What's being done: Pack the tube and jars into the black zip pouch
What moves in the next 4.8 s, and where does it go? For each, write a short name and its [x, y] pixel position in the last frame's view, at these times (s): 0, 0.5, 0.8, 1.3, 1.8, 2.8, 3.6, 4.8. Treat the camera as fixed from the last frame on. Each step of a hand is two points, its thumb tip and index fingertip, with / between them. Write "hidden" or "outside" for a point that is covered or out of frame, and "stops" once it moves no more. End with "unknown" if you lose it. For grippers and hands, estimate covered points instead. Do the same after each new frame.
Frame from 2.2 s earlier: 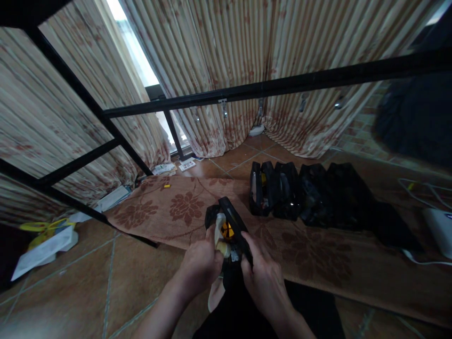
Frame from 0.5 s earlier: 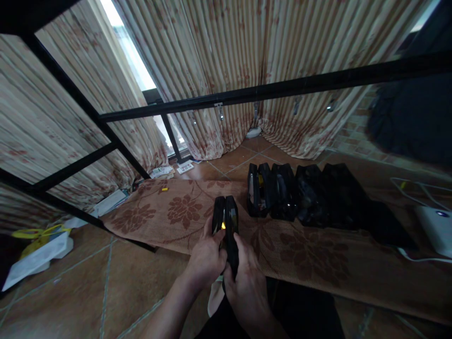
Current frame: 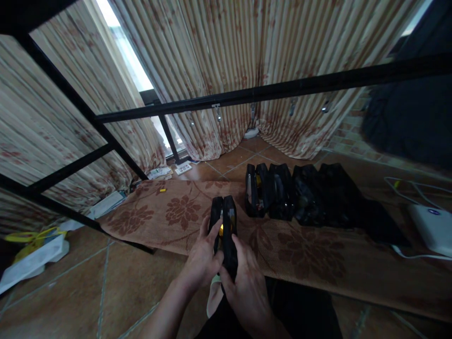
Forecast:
black zip pouch: [224, 233] [224, 233] [224, 233] [224, 233] [223, 233] [212, 232] [207, 235] [225, 234]
right hand: [227, 267]/[232, 236] [226, 266]/[234, 236] [225, 266]/[231, 236] [224, 266]/[230, 236] [224, 266]/[230, 237] [186, 288]/[185, 257] [187, 295]/[184, 272] [223, 278]/[217, 277]

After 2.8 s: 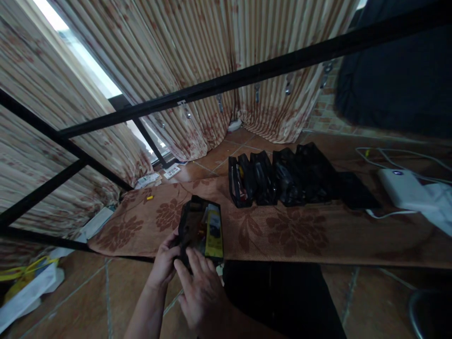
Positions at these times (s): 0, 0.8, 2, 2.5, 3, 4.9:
black zip pouch: [201, 232] [196, 235] [211, 231] stops
left hand: [185, 250]/[182, 234] [181, 249]/[179, 237] [205, 246]/[209, 232] [203, 251]/[208, 238] [204, 257]/[221, 245] unknown
right hand: [181, 291]/[175, 261] [182, 298]/[176, 276] [213, 274]/[209, 274] [213, 267]/[215, 256] [214, 263]/[217, 255] [221, 257]/[226, 233]

